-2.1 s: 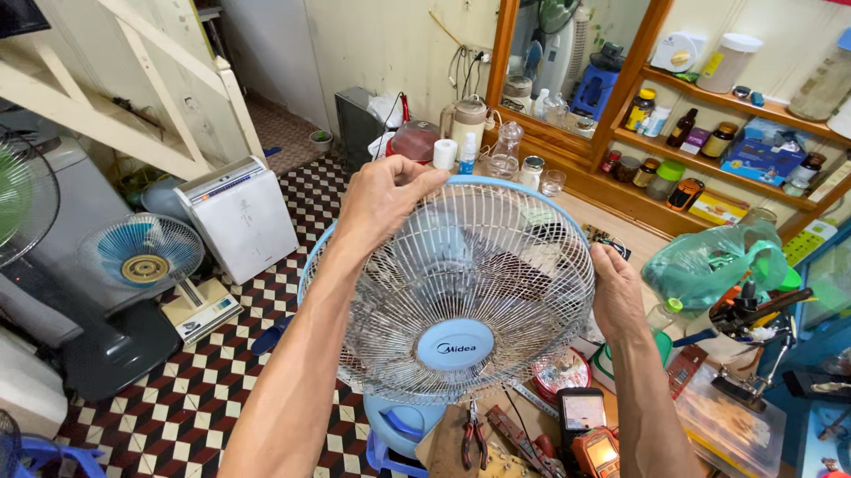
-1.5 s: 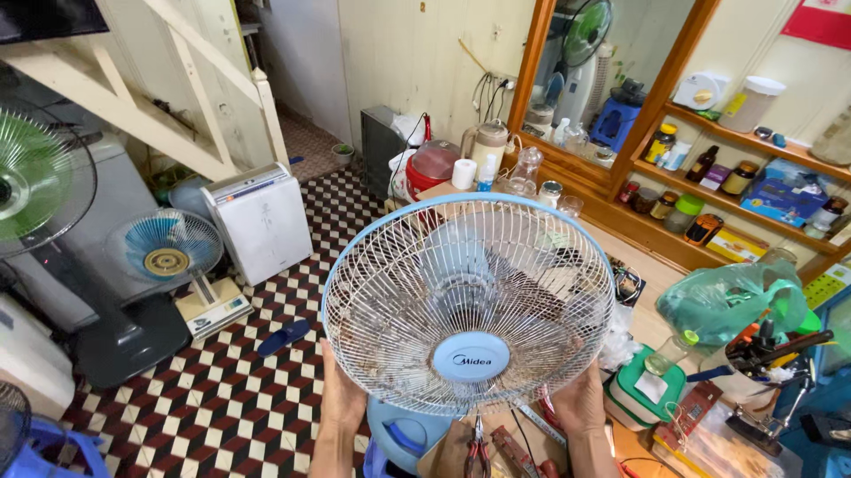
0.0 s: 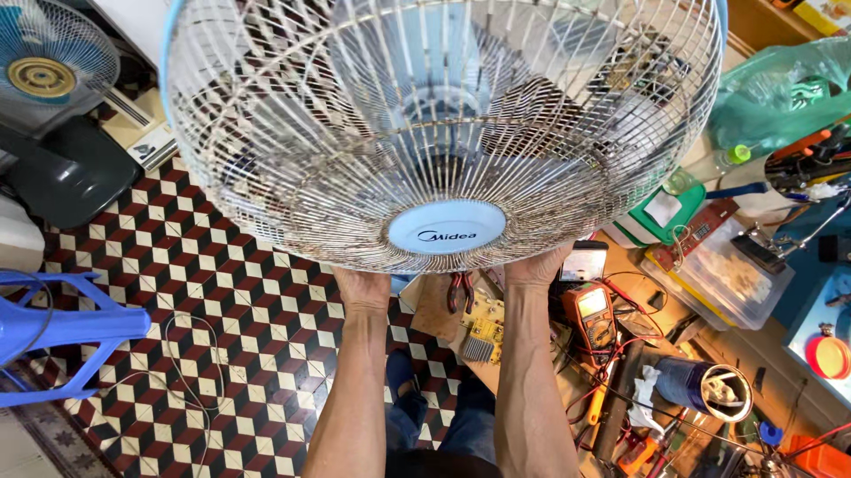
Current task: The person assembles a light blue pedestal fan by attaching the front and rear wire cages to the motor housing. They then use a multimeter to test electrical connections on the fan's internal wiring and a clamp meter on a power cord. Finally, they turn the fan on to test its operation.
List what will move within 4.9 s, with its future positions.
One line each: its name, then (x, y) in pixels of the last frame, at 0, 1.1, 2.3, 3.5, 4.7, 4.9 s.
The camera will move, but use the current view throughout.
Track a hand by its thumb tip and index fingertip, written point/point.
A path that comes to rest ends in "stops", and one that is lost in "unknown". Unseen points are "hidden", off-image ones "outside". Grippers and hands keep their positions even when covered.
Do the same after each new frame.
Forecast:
light blue pedestal fan: (445, 139) (421, 119) (449, 138) (403, 131) (418, 167) (415, 169)
left hand: (332, 234)/(355, 214) (211, 98)/(227, 73) (200, 39)/(237, 47) outside (233, 33)/(263, 27) (236, 36)/(268, 26)
right hand: (574, 217)/(551, 196) (555, 230)/(540, 212) (486, 251)/(478, 226) (537, 238)/(529, 218) (614, 212)/(589, 192) (637, 201)/(603, 178)

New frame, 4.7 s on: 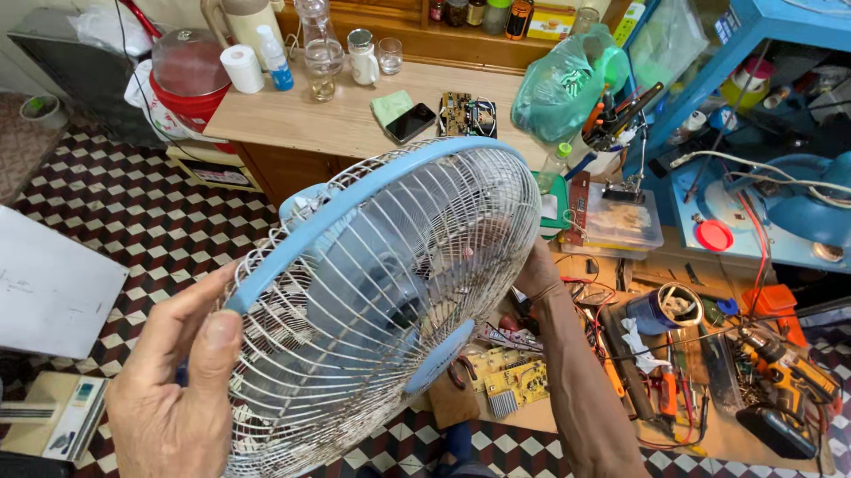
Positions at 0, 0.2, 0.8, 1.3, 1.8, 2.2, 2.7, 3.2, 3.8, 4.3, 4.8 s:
light blue pedestal fan: (379, 292) (378, 294) (411, 281) (407, 261) (375, 293) (382, 281) (386, 294) (439, 305) (413, 270) (406, 307) (396, 277)
left hand: (222, 312)/(223, 284) (234, 316)/(233, 283) (243, 321)/(247, 273) (197, 305)/(189, 260) (166, 292)/(248, 249) (228, 250)/(302, 242) (364, 130)/(388, 141) (498, 150)/(510, 168) (548, 181)/(548, 210) (557, 189)/(536, 213) (563, 203)/(533, 217)
right hand: (522, 225)/(496, 221) (531, 210)/(498, 206) (539, 200)/(509, 197) (543, 206)/(520, 201) (551, 216)/(535, 203) (571, 245)/(534, 232) (527, 276)/(513, 251) (529, 331)/(518, 301) (313, 254)/(338, 248) unknown

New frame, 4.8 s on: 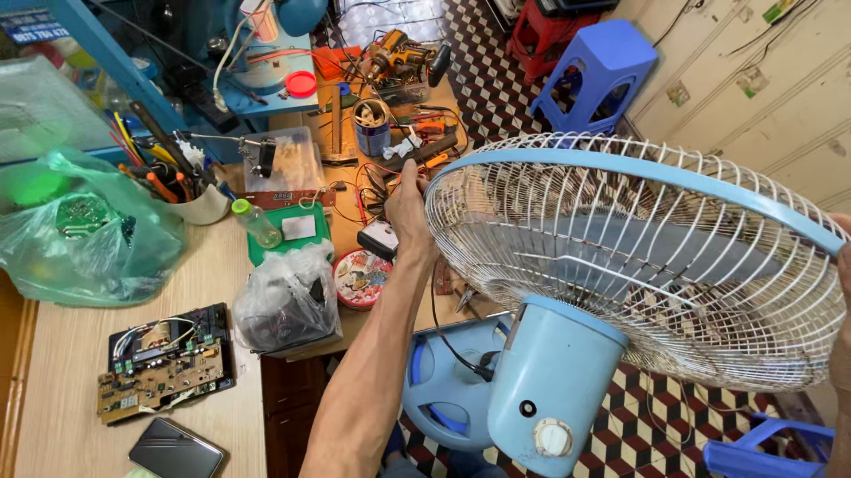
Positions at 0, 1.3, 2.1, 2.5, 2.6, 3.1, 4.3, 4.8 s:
light blue pedestal fan: (605, 285) (553, 263) (569, 230) (511, 254) (510, 260) (560, 243) (616, 321) (620, 309)
left hand: (409, 164)/(429, 193) (402, 201)/(407, 193) (389, 148)/(414, 149) (360, 195)/(381, 169) (360, 196)/(381, 169) (367, 171)/(392, 144) outside/(557, 435) (583, 450)/(558, 444)
right hand: (836, 253)/(819, 231) (746, 200)/(767, 156) outside/(847, 215) (735, 305)/(710, 293) (729, 300)/(708, 287) (801, 324)/(805, 304) outside outside

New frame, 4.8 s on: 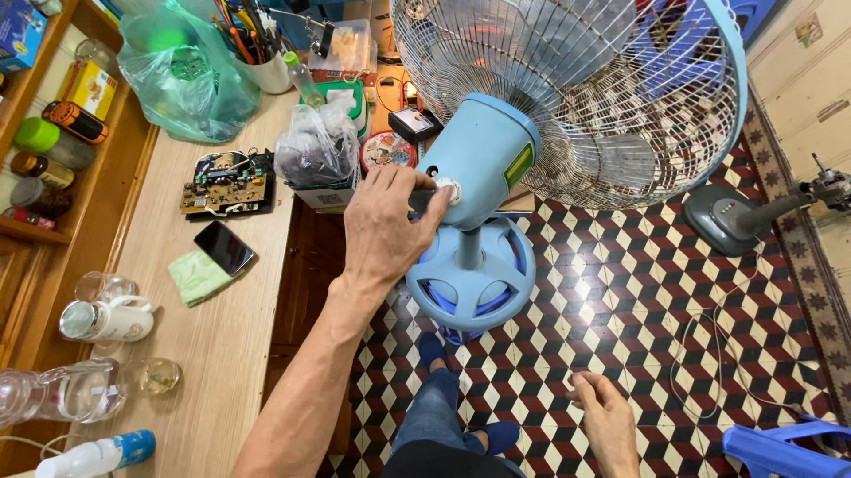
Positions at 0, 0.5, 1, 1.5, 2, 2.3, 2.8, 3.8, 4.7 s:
light blue pedestal fan: (532, 119) (528, 111) (550, 128) (550, 134) (533, 145) (550, 150) (523, 133) (523, 133) (522, 112)
left hand: (446, 195)/(427, 188) (455, 192)/(438, 198) (463, 222)/(444, 234) (493, 218)/(466, 226) (513, 215)/(479, 224) (518, 222)/(476, 229) (544, 322)/(513, 343) (579, 132)/(564, 147) (775, 109)/(725, 191)
right hand: (579, 377)/(573, 377) (522, 303)/(517, 295) (514, 311)/(510, 307) (614, 296)/(606, 298) (667, 159)/(652, 164) (611, 127)/(596, 137) (513, 85)/(501, 106) (515, 109)/(515, 128) outside/(369, 5)

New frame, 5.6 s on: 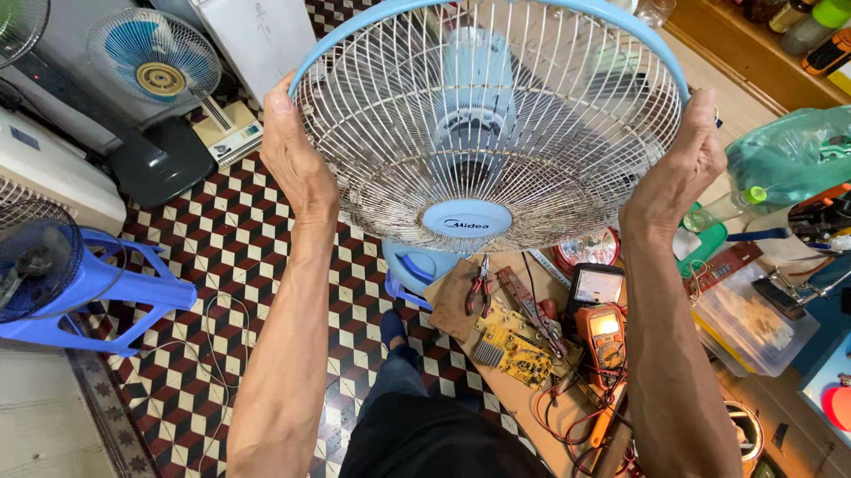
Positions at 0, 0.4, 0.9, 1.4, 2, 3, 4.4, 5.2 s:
light blue pedestal fan: (476, 133) (476, 139) (473, 156) (478, 159) (478, 159) (478, 159) hidden hidden
left hand: (274, 102)/(303, 76) (271, 119)/(300, 84) (275, 116)/(280, 75) (249, 183)/(267, 145) (394, 299)/(391, 290) (540, 377)/(542, 367) outside outside
right hand: (712, 96)/(665, 123) (717, 111)/(669, 131) (715, 122)/(669, 108) (701, 248)/(663, 270) (663, 338)/(628, 324) (566, 426)/(595, 409) outside outside

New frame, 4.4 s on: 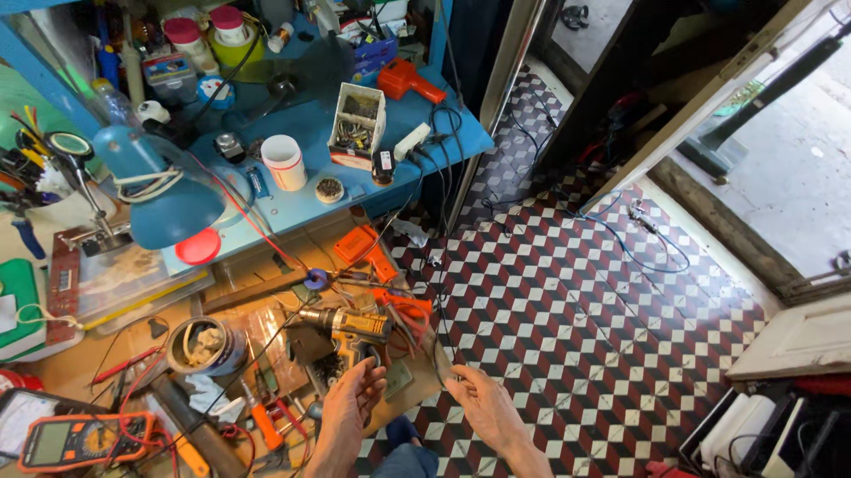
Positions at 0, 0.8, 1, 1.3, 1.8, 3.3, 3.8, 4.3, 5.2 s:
left hand: (357, 368)/(372, 362) (390, 265)/(404, 268) (417, 260)/(427, 263) (439, 265)/(439, 266) (416, 258)/(416, 261) (426, 97)/(435, 100) (423, 99)/(435, 107) (431, 96)/(443, 110) (433, 97)/(444, 104)
right hand: (450, 378)/(454, 368) (458, 118)/(458, 109) (418, 82)/(416, 75) (397, 56)/(396, 50) outside (451, 110)/(453, 75) (462, 87)/(457, 89) (465, 104)/(454, 99) (461, 96)/(463, 88)

